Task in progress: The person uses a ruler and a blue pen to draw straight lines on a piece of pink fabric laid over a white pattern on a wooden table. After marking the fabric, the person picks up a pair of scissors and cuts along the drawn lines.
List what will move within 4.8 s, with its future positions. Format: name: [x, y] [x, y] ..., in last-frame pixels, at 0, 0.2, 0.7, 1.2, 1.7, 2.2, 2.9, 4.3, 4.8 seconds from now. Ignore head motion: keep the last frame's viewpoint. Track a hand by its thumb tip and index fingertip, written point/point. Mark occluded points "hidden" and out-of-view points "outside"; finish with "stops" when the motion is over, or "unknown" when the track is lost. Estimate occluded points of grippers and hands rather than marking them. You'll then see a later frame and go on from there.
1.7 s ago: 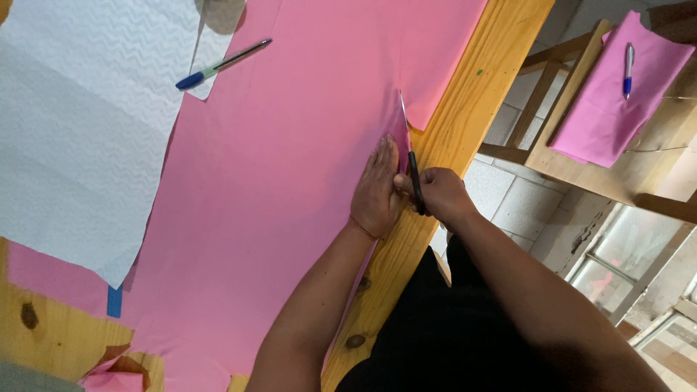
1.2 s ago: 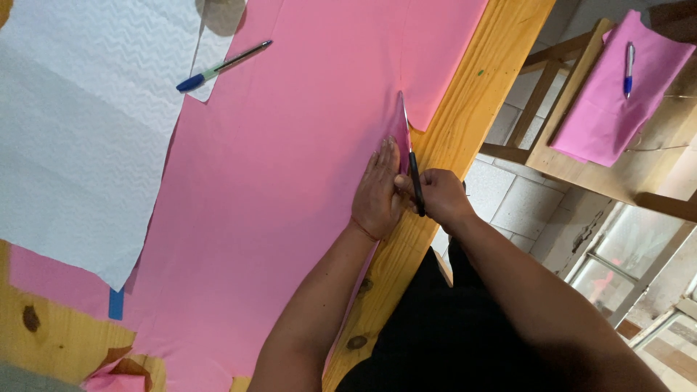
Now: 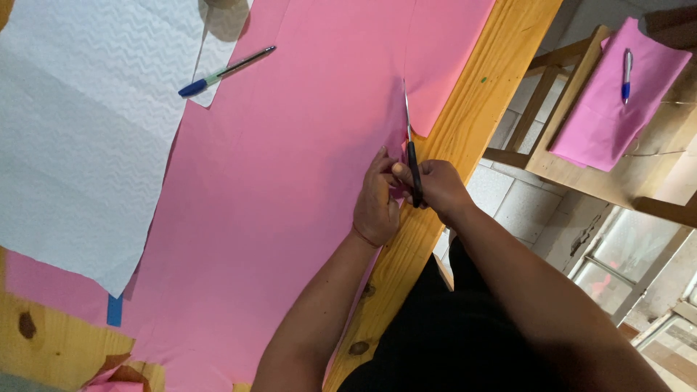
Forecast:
black-handled scissors: [412, 143] [411, 143] [410, 141] [409, 132] [407, 123] [406, 120] [404, 107] [403, 92] [403, 80]
left hand: [387, 192]/[400, 184] [385, 194]/[400, 196] [388, 189]/[394, 206] stops
right hand: [390, 165]/[410, 188] [390, 165]/[411, 188] [388, 161]/[408, 184] [386, 153]/[404, 177] [385, 142]/[401, 167] [383, 136]/[399, 162] [381, 122]/[394, 148] [376, 106]/[389, 133] [378, 93]/[388, 125]

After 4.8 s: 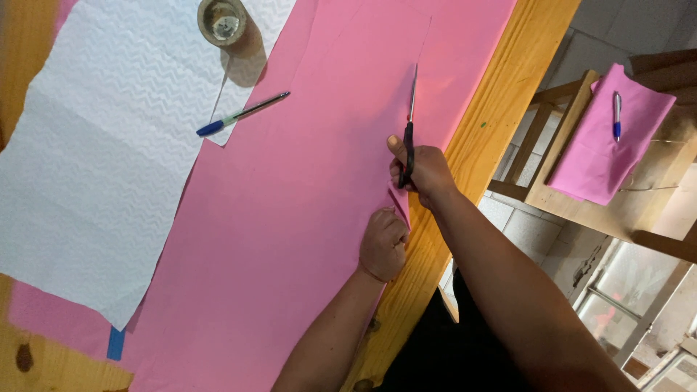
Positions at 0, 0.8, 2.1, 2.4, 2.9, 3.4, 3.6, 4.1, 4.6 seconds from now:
black-handled scissors: [409, 125] [410, 114] [411, 100] [412, 93] [412, 88] [414, 82] [415, 79] [417, 76] [419, 71]
right hand: [386, 136]/[395, 165] [387, 122]/[393, 152] [390, 105]/[393, 139] [389, 97]/[391, 134] [389, 92]/[392, 129] [391, 85]/[394, 122] [392, 83]/[395, 119] [394, 81]/[397, 118] [399, 75]/[401, 112]

